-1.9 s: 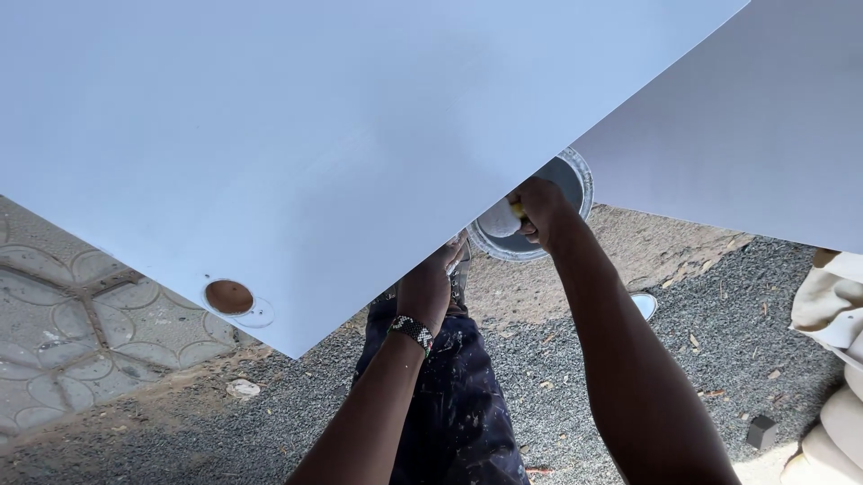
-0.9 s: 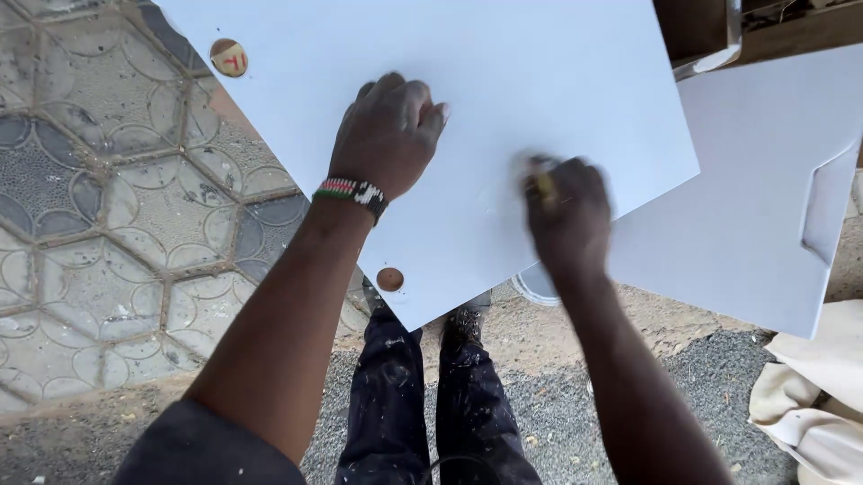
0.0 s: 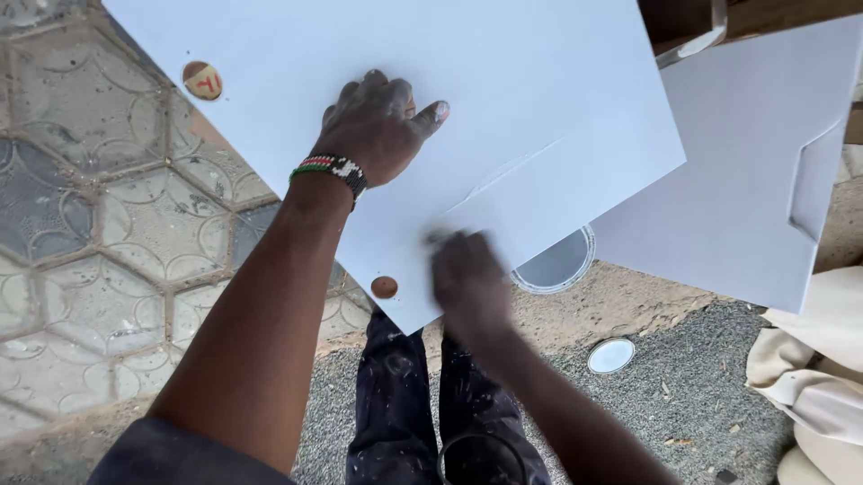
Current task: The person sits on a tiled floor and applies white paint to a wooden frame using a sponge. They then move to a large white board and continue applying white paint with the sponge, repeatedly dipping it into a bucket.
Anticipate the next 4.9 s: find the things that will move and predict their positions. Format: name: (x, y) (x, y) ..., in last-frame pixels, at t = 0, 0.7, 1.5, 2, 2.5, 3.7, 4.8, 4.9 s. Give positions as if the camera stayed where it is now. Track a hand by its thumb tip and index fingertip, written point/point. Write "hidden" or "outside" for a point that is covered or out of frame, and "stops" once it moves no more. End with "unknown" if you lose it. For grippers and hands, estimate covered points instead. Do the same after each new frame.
paint-soaked yellow sponge: (440, 241) (614, 129) (476, 193) (582, 126) hidden (543, 295) (528, 257) (519, 259)
left hand: (440, 97)/(407, 113) (437, 95)/(405, 124) (435, 83)/(402, 129) (431, 79)/(402, 128) (415, 71)/(391, 127) (503, 299)/(498, 314) (480, 292)/(484, 276) (481, 290)/(484, 273)
right hand: (448, 257)/(441, 256) (599, 146)/(604, 141) (484, 201)/(489, 190) (563, 140)/(572, 134) unknown

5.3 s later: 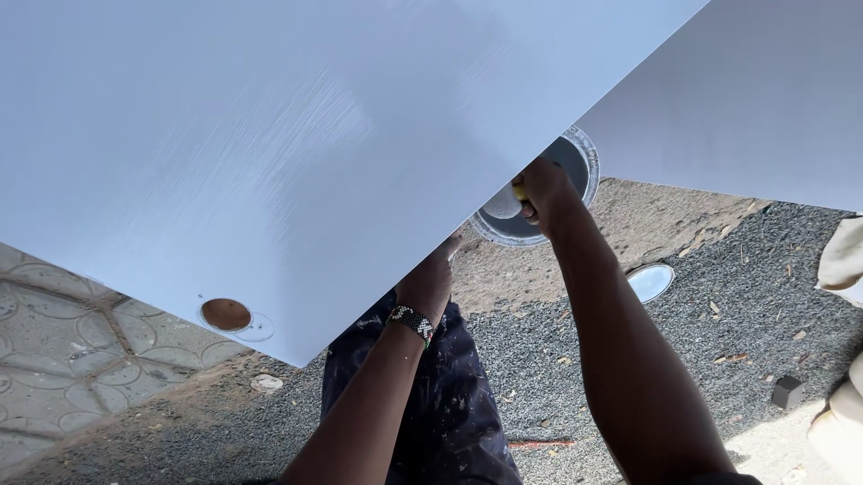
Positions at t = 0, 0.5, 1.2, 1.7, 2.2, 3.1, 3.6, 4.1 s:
paint-soaked yellow sponge: (507, 199) (511, 202) (516, 205) (550, 217) outside outside outside (174, 148)
left hand: (449, 245)/(445, 218) (452, 253)/(447, 220) (458, 251)/(461, 222) (473, 252)/(483, 225) outside outside outside outside
right hand: (526, 177)/(520, 184) (514, 171)/(510, 180) (524, 172)/(517, 182) (550, 196)/(548, 205) outside outside outside (229, 168)/(211, 171)

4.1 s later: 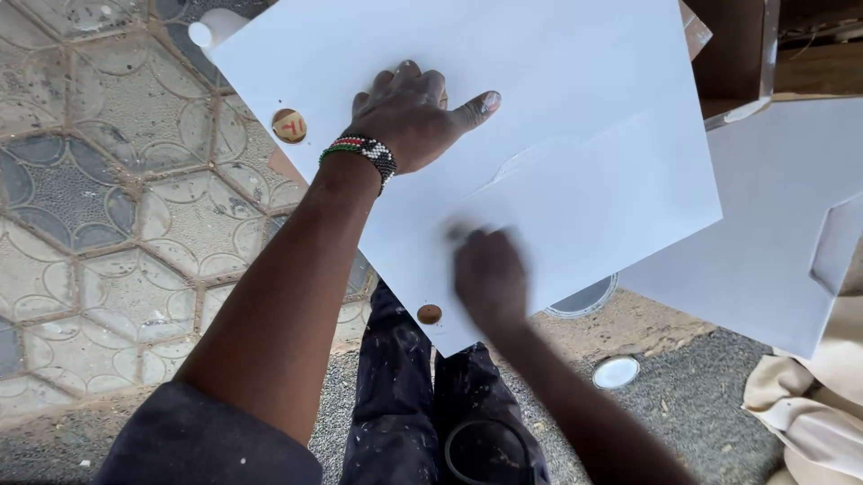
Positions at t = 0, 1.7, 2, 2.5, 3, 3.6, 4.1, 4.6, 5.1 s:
paint-soaked yellow sponge: (461, 233) (354, 234) (749, 44) (421, 300) (566, 281) (555, 291) (546, 298) (560, 293) (689, 329)
left hand: (494, 95)/(443, 117) (480, 59)/(439, 116) (463, 69)/(428, 129) (469, 100)/(432, 140) (556, 343)/(555, 337) (514, 308)/(521, 295) (513, 316)/(517, 300) (532, 317)/(533, 306) (620, 347)/(588, 376)
right hand: (484, 249)/(478, 249) (369, 265)/(367, 245) (728, 48)/(747, 39) (423, 307)/(429, 288) (561, 284)/(562, 281) (554, 275)/(555, 279) (561, 285)/(552, 287) (563, 278)/(557, 279) (717, 329)/(672, 299)

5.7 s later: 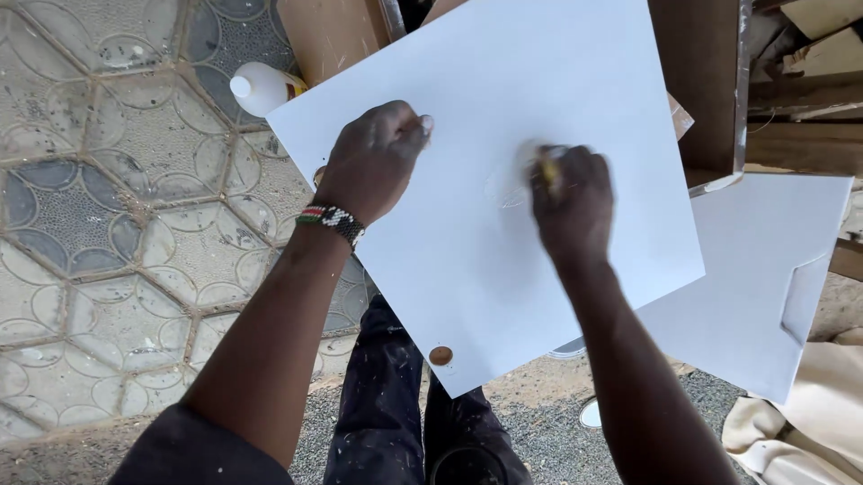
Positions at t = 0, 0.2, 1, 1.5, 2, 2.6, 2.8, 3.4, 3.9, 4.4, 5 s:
paint-soaked yellow sponge: (542, 164) (406, 244) (444, 221) (352, 272) (511, 195) (580, 155) (405, 219) (339, 234) (354, 219) (629, 72) (569, 339)
left hand: (426, 116)/(424, 141) (474, 114)/(445, 124) (492, 103)/(450, 121) (487, 101)/(445, 123) (481, 89)/(441, 123) (478, 79)/(435, 125) (469, 63)/(431, 119) (465, 46)/(428, 110) (454, 31)/(433, 105) (427, 8)/(400, 83) (509, 222)/(497, 245)
right hand: (527, 176)/(538, 169) (420, 253)/(422, 244) (458, 236)/(451, 235) (368, 300)/(358, 284) (517, 198)/(514, 191) (582, 160)/(582, 160) (420, 235)/(420, 231) (354, 262)/(348, 251) (387, 211)/(390, 220) (634, 81)/(634, 72) (565, 335)/(566, 332)

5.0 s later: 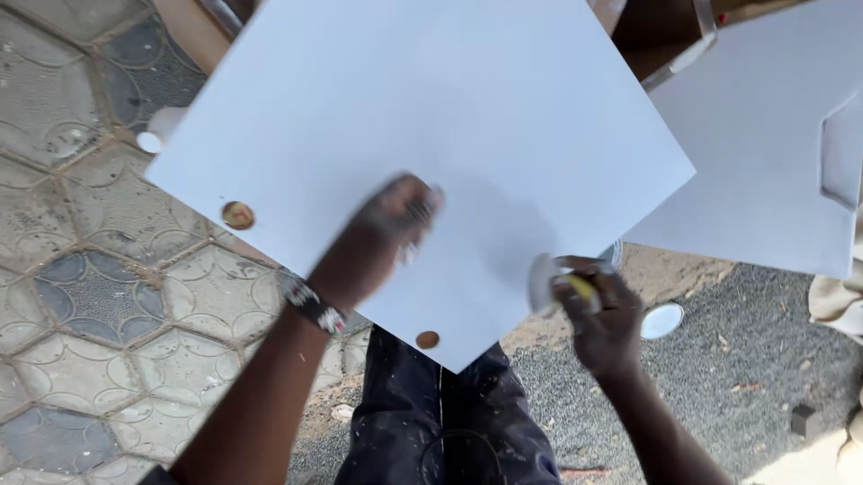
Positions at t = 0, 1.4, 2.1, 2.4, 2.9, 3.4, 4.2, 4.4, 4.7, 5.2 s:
paint-soaked yellow sponge: (556, 286) (564, 264) (569, 271) (675, 285) (407, 65) (255, 195) (408, 77) outside (264, 210) (245, 217)
left hand: (432, 194)/(435, 219) (528, 308)/(527, 316) (539, 314)/(539, 314) (593, 382)/(603, 381) (205, 93)/(234, 101) (253, 51)/(263, 38) (265, 54)/(254, 54) (271, 64)/(261, 63) (240, 52)/(247, 53) (229, 57)/(246, 55)
right hand: (548, 283)/(553, 278) (580, 250)/(568, 255) (573, 285)/(571, 268) (684, 265)/(669, 262) (416, 44)/(410, 36) (274, 193)/(283, 203) (410, 77)/(424, 87) outside (284, 220)/(283, 215) (259, 216)/(276, 223)

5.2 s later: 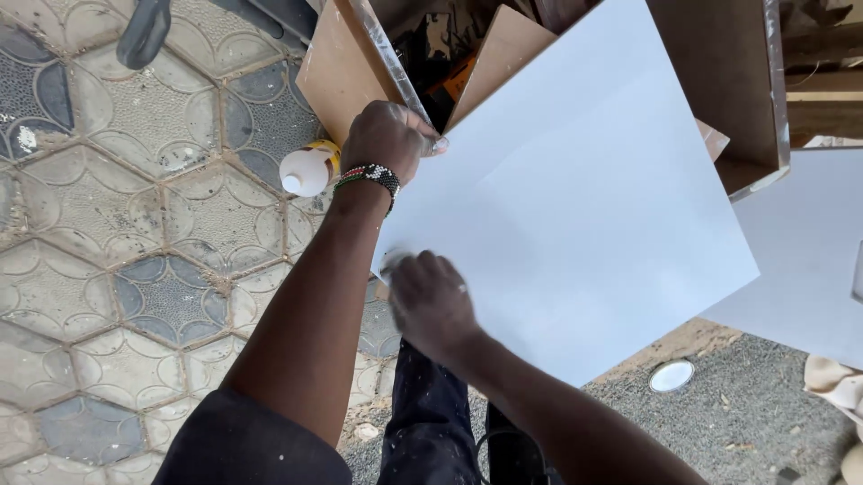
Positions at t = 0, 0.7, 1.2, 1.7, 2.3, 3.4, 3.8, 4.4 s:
paint-soaked yellow sponge: (395, 260) (410, 224) (396, 220) (439, 176) (494, 119) (592, 297) (661, 338) hidden
left hand: (430, 142)/(440, 140) (436, 137)/(433, 132) (434, 138)/(431, 133) (440, 140)/(433, 137) (418, 140)/(428, 135) (492, 202)/(501, 187) (677, 427)/(672, 418) (605, 343)/(582, 328)
right hand: (408, 261)/(418, 267) (415, 249)/(418, 229) (421, 231)/(423, 226) unknown

